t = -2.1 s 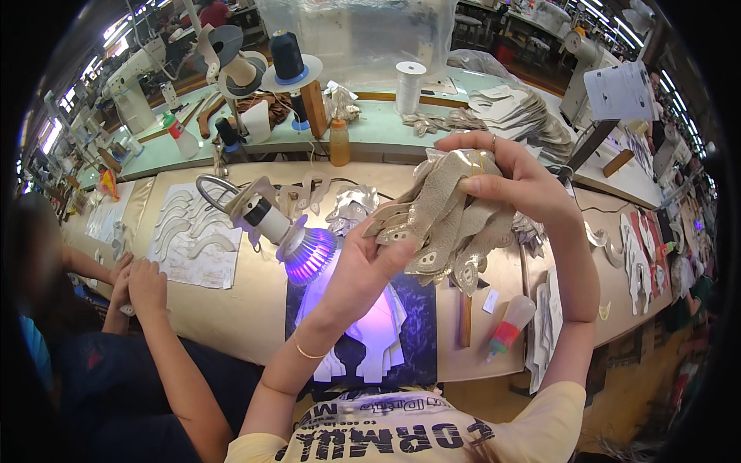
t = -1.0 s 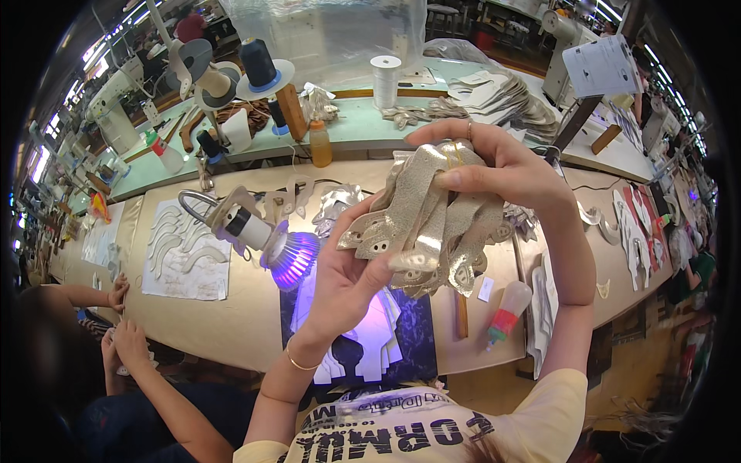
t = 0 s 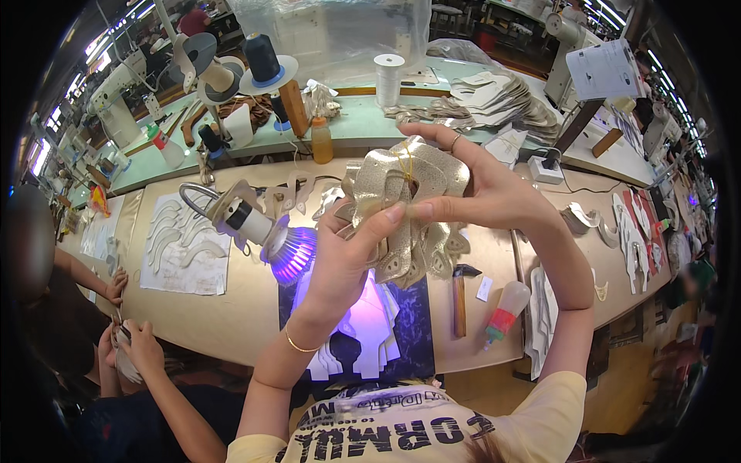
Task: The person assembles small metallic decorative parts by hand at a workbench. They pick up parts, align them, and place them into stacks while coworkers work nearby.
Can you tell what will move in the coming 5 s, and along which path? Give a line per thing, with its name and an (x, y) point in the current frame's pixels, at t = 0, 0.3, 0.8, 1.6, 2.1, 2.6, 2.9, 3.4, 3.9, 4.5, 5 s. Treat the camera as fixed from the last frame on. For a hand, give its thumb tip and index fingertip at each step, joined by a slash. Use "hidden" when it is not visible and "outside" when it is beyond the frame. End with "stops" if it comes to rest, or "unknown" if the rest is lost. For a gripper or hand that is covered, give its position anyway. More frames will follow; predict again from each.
bundle of metallic gold cut pieces: (408, 206) (412, 212) (417, 225) (422, 246) (499, 231) (524, 197) (525, 209) stops
bundle of metallic gold cut pieces: (446, 112) (446, 112) (446, 112) (446, 112) (446, 112) (446, 112) (446, 112) (446, 112) (451, 118) (457, 181) (427, 225)
left hand: (395, 213)/(395, 191) (395, 215)/(393, 198) (393, 225)/(400, 209) (402, 252)/(402, 228) (450, 242)/(449, 226) (401, 259)/(405, 257) (391, 276)/(397, 272) (386, 274)/(393, 267) (368, 278)/(375, 271) (414, 232)/(400, 185) (388, 246)/(411, 241)
right hand: (421, 215)/(403, 133) (430, 211)/(397, 142) (445, 217)/(397, 166) (433, 249)/(406, 203) (494, 228)/(491, 193) (536, 189)/(539, 181) (551, 177)/(555, 170) (468, 105)/(468, 118) (451, 107)/(452, 110) (482, 170)/(442, 155) (474, 191)/(426, 176)

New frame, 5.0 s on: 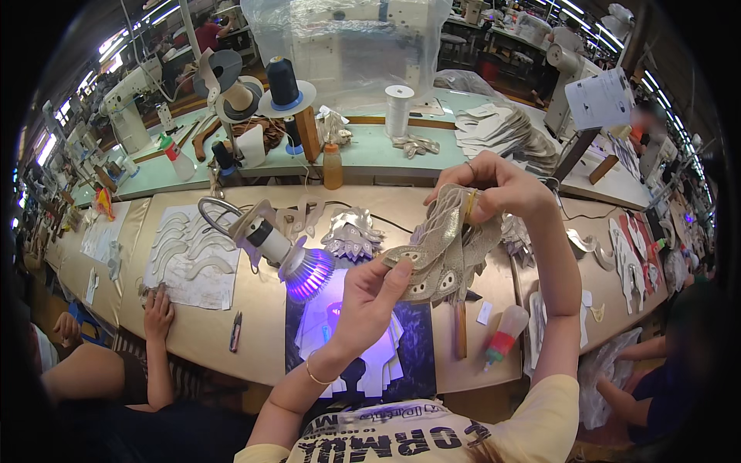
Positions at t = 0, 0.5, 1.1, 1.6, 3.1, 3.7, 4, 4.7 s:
bundle of metallic gold cut pieces: (516, 241) (516, 241) (516, 241) (516, 241) (516, 241) (516, 241) (520, 241) (551, 232)
bundle of metallic gold cut pieces: (446, 247) (448, 254) (390, 229) (398, 244) (545, 236) (579, 243) (585, 295) (617, 274)
left hand: (403, 268)/(424, 263) (388, 271)/(421, 278) (384, 254)/(375, 226) (384, 269)/(372, 233) (437, 320)/(441, 308) (540, 186)/(534, 184) (545, 220)/(531, 208) (546, 221)/(551, 203)
right hand: (481, 219)/(438, 205) (483, 224)/(438, 209) (413, 254)/(400, 175) (437, 240)/(402, 170) (553, 249)/(545, 210) (589, 253)/(582, 229) (585, 307)/(576, 285) (602, 293)/(597, 273)

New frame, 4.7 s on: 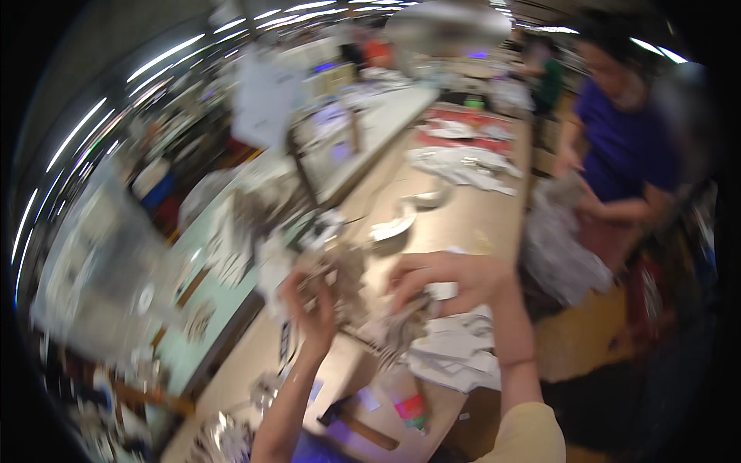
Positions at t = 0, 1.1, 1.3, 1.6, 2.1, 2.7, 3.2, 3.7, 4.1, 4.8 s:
bundle of metallic gold cut pieces: (336, 287) outside (413, 449) (401, 458) (296, 429) (302, 323) (298, 332) (294, 339) (194, 319) (171, 325)
bundle of metallic gold cut pieces: (399, 324) (447, 446) (444, 424) (441, 442) (351, 402) (265, 366) (274, 369) (267, 372) (184, 341) (146, 353)
bundle of shiny metallic cut pieces: (321, 298) (321, 298) (321, 298) (321, 298) (321, 298) (321, 298) (293, 299) (299, 303) (219, 262) (188, 303)
left hand: (321, 284)/(303, 270) outside/(321, 411) unknown
right hand: (428, 318)/(395, 311) (475, 454)/(450, 449) (467, 454)/(443, 453) outside (347, 374)/(307, 346) (313, 271)/(325, 269) (303, 300)/(319, 272) (326, 279)/(322, 278) (272, 222)/(267, 227) (215, 269)/(245, 229)

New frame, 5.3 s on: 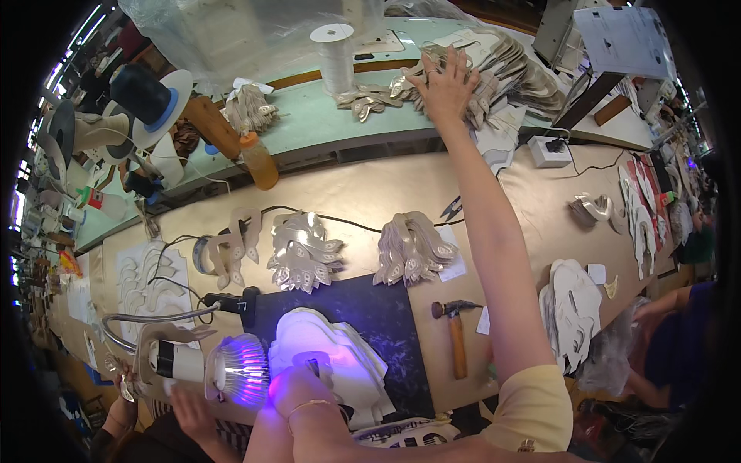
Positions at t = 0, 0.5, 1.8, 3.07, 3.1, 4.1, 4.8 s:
right hand: (412, 77)/(425, 53) (422, 90)/(425, 67) (342, 134)/(329, 103) (458, 373)/(464, 354) (449, 375)/(454, 356) (358, 349)/(383, 318) (329, 354)/(361, 335)

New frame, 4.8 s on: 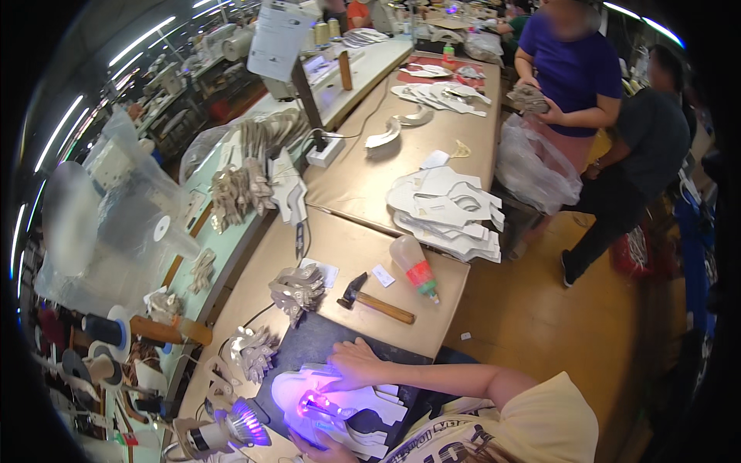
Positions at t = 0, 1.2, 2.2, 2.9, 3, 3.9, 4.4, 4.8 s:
white paper slip: (323, 272) (323, 272) hidden (333, 223) (336, 227) (335, 241) (334, 243) (330, 252)
right hand: (326, 395)/(339, 367) (327, 388)/(333, 361) (331, 264)/(329, 232) (339, 234)/(343, 222) (343, 233)/(346, 214) (347, 243)/(349, 238) (353, 241)/(351, 234) (354, 253)/(349, 247)

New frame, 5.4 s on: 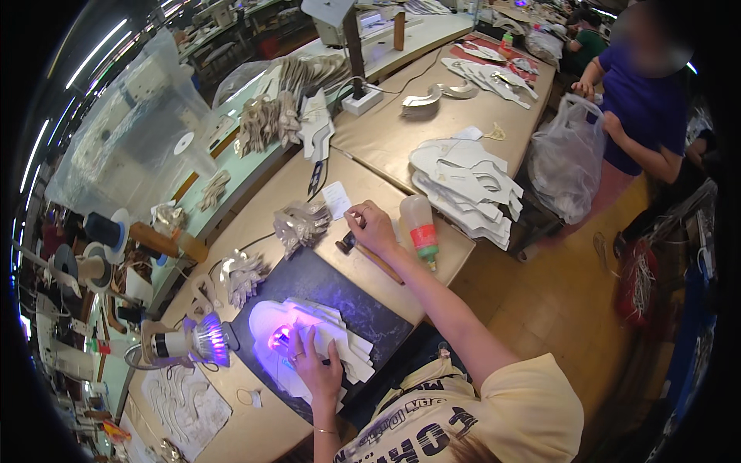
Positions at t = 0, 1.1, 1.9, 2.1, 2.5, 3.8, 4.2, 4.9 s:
left hand: (328, 345)/(315, 331) (340, 336)/(325, 323) (339, 340)/(325, 327) (337, 343)/(323, 331) (332, 355)/(318, 342) (391, 301)/(364, 293) (397, 303)/(368, 295) (400, 302)/(369, 292)
right hand: (348, 216)/(351, 213) (375, 273)/(375, 259) (372, 276)/(374, 263) (371, 279)/(370, 270) (368, 291)/(366, 280) (461, 329)/(412, 306) (466, 325)/(417, 305) (469, 323)/(421, 304)

